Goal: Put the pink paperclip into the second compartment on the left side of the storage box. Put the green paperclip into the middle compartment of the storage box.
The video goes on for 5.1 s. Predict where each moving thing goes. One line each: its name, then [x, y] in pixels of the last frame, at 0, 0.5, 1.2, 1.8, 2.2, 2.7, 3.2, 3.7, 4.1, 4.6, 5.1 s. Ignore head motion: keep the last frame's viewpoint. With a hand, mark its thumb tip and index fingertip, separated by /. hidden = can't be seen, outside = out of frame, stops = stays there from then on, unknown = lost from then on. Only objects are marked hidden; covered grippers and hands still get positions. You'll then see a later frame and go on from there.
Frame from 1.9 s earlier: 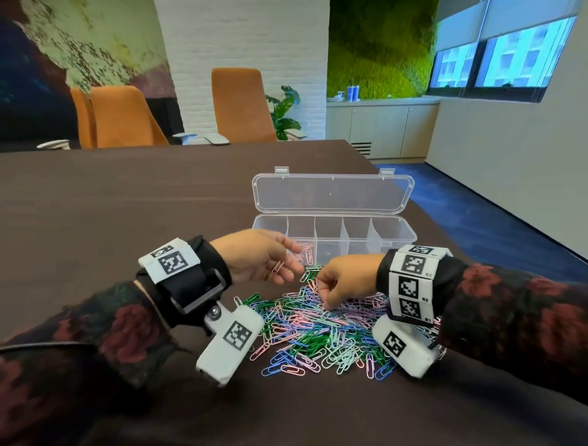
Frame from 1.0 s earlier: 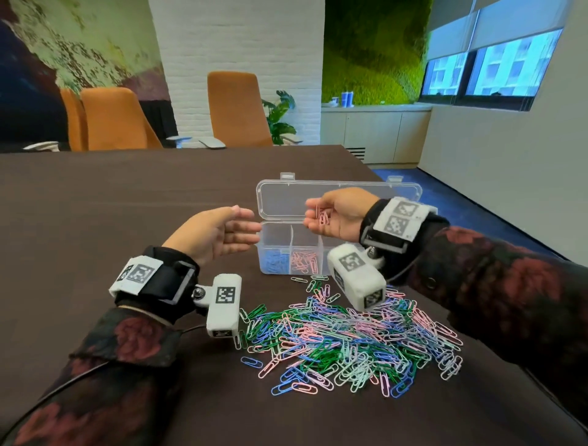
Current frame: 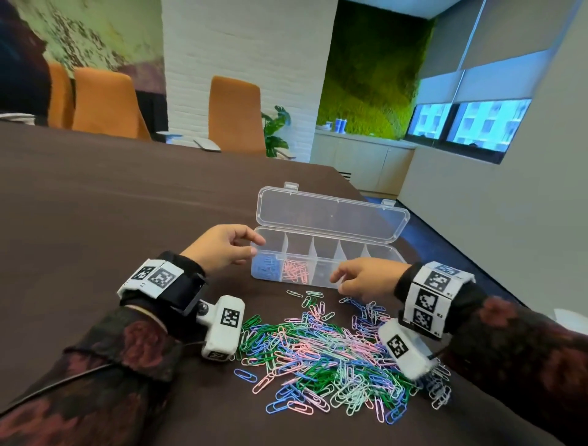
pale green paperclips: [314, 294] [315, 288] [315, 280] hidden hidden hidden hidden [338, 249] [323, 269] stops
left hand: [257, 250]/[265, 244] [226, 226]/[236, 223] [206, 229]/[212, 229] [211, 230]/[217, 230] [211, 229]/[217, 230] [211, 230]/[219, 232] [214, 231]/[219, 233] [213, 232]/[220, 232] [211, 232]/[218, 233] [207, 230]/[216, 232] [205, 229]/[215, 231]
right hand: [336, 289]/[329, 283] [314, 285]/[318, 290] [313, 283]/[299, 275] [301, 301]/[303, 301] [308, 311]/[301, 305] [313, 303]/[314, 296] [318, 303]/[320, 299] [340, 258]/[349, 251] [327, 218]/[326, 222] [269, 311]/[259, 308] [246, 325]/[250, 323]

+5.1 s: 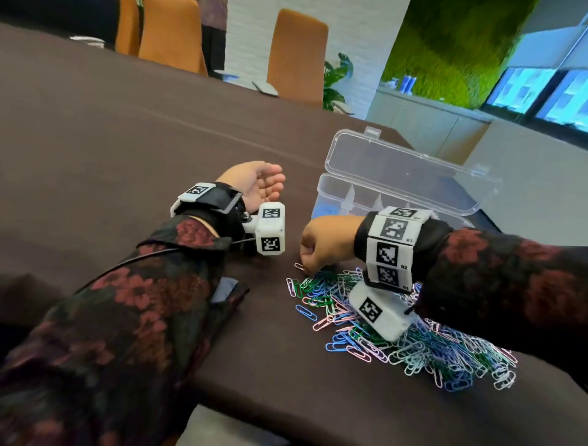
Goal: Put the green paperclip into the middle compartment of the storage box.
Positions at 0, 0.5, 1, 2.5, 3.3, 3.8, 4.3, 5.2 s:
bunch of dark green paperclips: hidden hidden hidden [314, 267] [314, 272] [322, 227] hidden hidden
right hand: [304, 270]/[310, 268] [311, 274]/[311, 270] [332, 246]/[317, 236] [404, 193]/[406, 188] [319, 265]/[320, 259] [332, 230]/[319, 223] [305, 288]/[293, 283] [333, 286]/[326, 276]

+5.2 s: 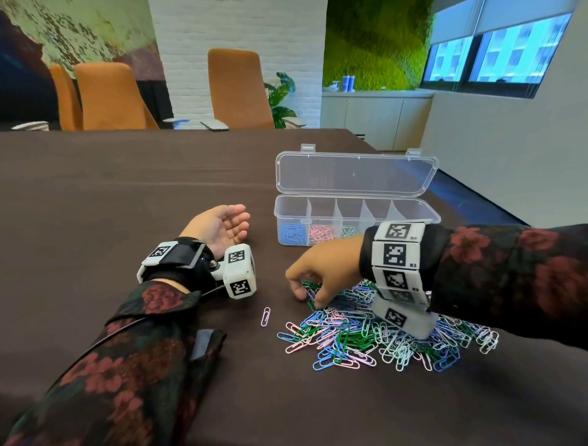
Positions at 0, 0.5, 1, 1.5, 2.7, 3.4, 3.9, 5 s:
bunch of dark green paperclips: hidden hidden [406, 201] [378, 237] stops
light pink paperclip: [266, 316] [266, 316] [266, 316] [266, 316] [262, 313] [303, 279] [337, 251] hidden
left hand: [237, 208]/[245, 209] [236, 208]/[244, 208] [234, 208]/[244, 208] [233, 208]/[244, 209] [260, 321]/[253, 310] [296, 305]/[307, 303] [345, 266]/[331, 257] [353, 275]/[363, 277]
right hand: [312, 302]/[302, 295] [315, 260]/[317, 260] [410, 179]/[399, 181] [379, 193]/[370, 190] [454, 206]/[456, 206] [454, 207]/[452, 207] stops

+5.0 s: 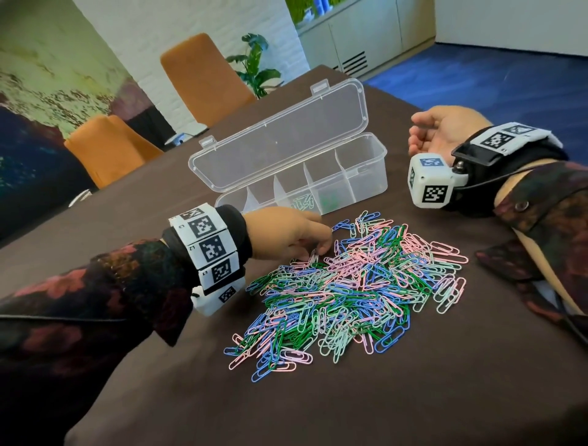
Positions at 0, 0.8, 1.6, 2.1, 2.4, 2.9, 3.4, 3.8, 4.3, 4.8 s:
bunch of light pink paperclips: hidden [305, 233] [306, 235] [306, 236] hidden hidden hidden [288, 225] [307, 226] hidden
left hand: [307, 254]/[321, 252] [304, 236]/[305, 238] [302, 253]/[303, 254] [303, 240]/[309, 228] [285, 239]/[295, 230] [291, 244]/[299, 243] [317, 250]/[313, 247] [298, 215]/[295, 210] [267, 191]/[312, 202] [294, 169]/[296, 155]

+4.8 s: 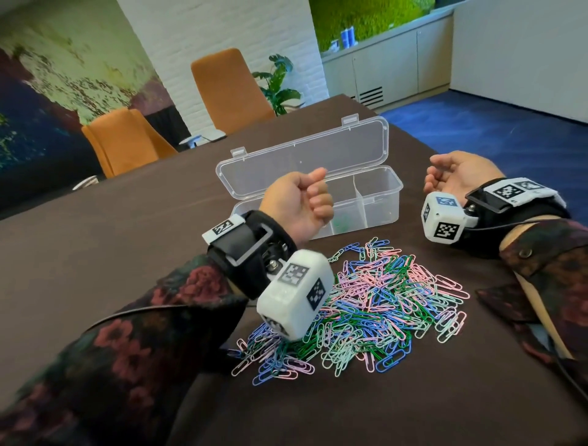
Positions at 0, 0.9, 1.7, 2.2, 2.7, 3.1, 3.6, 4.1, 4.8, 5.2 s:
bunch of dark green paperclips: hidden hidden hidden hidden [269, 289] [273, 288] hidden hidden [278, 293] [272, 259]
left hand: [316, 189]/[321, 177] [297, 152]/[309, 148] [306, 144]/[323, 156] [343, 127]/[345, 141] [273, 269]/[277, 263] [269, 297]/[266, 286] [284, 288]/[276, 280] [279, 299]/[273, 290] [276, 297]/[273, 291] [269, 269]/[272, 265]

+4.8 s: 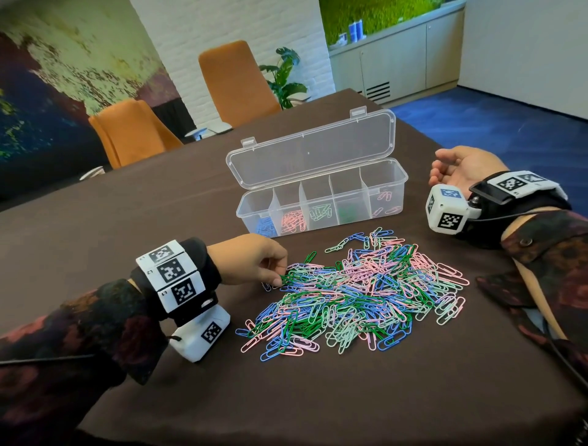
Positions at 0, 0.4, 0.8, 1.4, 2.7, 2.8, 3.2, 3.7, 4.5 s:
bunch of dark green paperclips: [284, 279] [279, 246] [294, 256] [264, 231] [281, 246] [282, 247] [286, 231] [285, 233] [284, 235]
left hand: [282, 282]/[279, 276] [277, 255]/[279, 251] [302, 270]/[291, 265] [268, 228]/[276, 223] [296, 259]/[291, 256] [299, 265]/[293, 262] [310, 252]/[303, 251] [305, 267]/[294, 265] [290, 233]/[290, 236]

